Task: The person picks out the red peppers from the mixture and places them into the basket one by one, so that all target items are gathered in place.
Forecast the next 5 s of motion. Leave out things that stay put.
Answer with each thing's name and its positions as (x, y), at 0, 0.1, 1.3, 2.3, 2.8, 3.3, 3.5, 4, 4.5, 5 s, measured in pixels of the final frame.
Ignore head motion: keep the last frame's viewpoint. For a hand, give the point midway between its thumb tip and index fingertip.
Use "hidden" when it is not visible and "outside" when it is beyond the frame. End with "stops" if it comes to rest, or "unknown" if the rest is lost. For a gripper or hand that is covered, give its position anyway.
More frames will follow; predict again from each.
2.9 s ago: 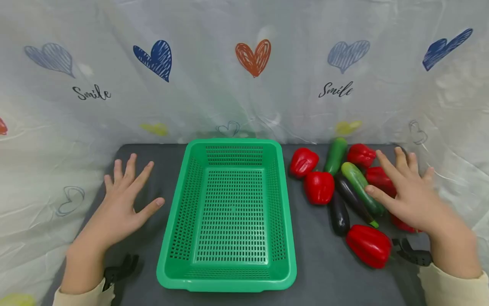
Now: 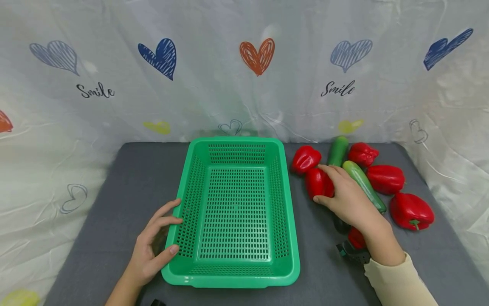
red bell pepper: (320, 184) (320, 182) (314, 170) (287, 182) (271, 198) (264, 209) (261, 215) (259, 228) (260, 238) (262, 243)
right hand: (315, 182) (315, 181) (314, 168) (286, 184) (269, 199) (262, 211) (258, 215) (252, 230) (252, 239) (252, 244)

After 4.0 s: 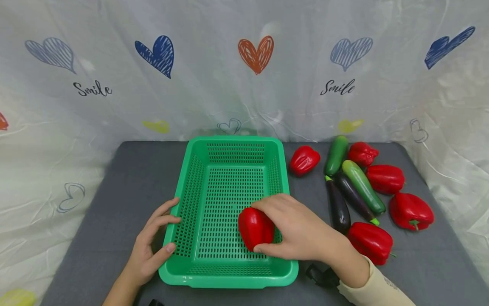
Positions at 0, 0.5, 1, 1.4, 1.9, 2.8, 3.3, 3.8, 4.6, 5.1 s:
red bell pepper: (257, 229) (258, 238) (260, 243) stops
right hand: (250, 230) (250, 239) (251, 244) (250, 243) (249, 243) (247, 230) (264, 191) (300, 148) (304, 156) (305, 159)

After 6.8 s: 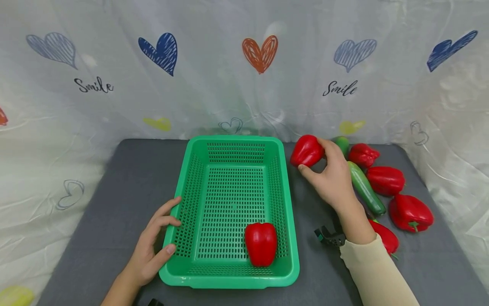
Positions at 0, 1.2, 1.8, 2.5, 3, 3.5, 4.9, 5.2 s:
red bell pepper: (307, 151) (281, 165) (266, 178) (258, 187) (257, 192) (257, 199) (261, 202) (261, 202)
right hand: (308, 153) (281, 168) (265, 180) (257, 189) (255, 194) stops

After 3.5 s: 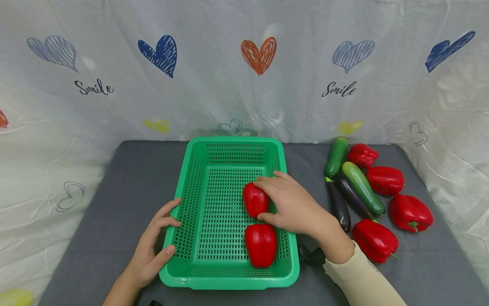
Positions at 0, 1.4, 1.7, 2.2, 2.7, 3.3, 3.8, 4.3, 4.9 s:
right hand: (255, 201) (256, 198) (255, 198) (255, 195) (255, 192) (277, 187) (318, 200) (354, 222) (368, 239)

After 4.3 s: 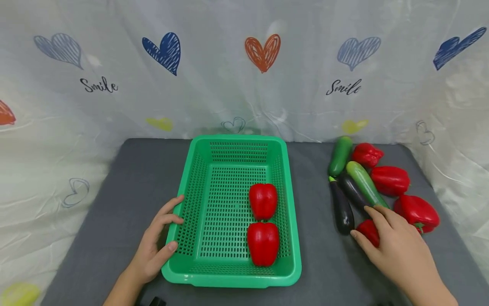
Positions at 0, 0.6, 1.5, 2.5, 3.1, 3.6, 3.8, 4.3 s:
red bell pepper: (375, 239) (382, 245) (381, 242) (374, 233) (373, 222) (371, 213) (367, 210) (363, 201)
right hand: (357, 223) (372, 240) (369, 241) (364, 233) (355, 222) (349, 214) (351, 214) (338, 203)

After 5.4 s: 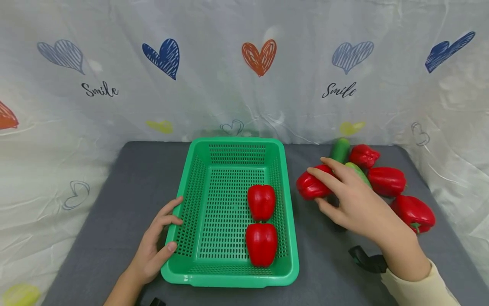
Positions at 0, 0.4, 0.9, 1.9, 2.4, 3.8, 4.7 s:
red bell pepper: (317, 182) (304, 175) (292, 163) (268, 155) (263, 161) (260, 169) (259, 171)
right hand: (313, 188) (303, 181) (290, 169) (266, 160) (263, 165) (256, 173) (255, 177)

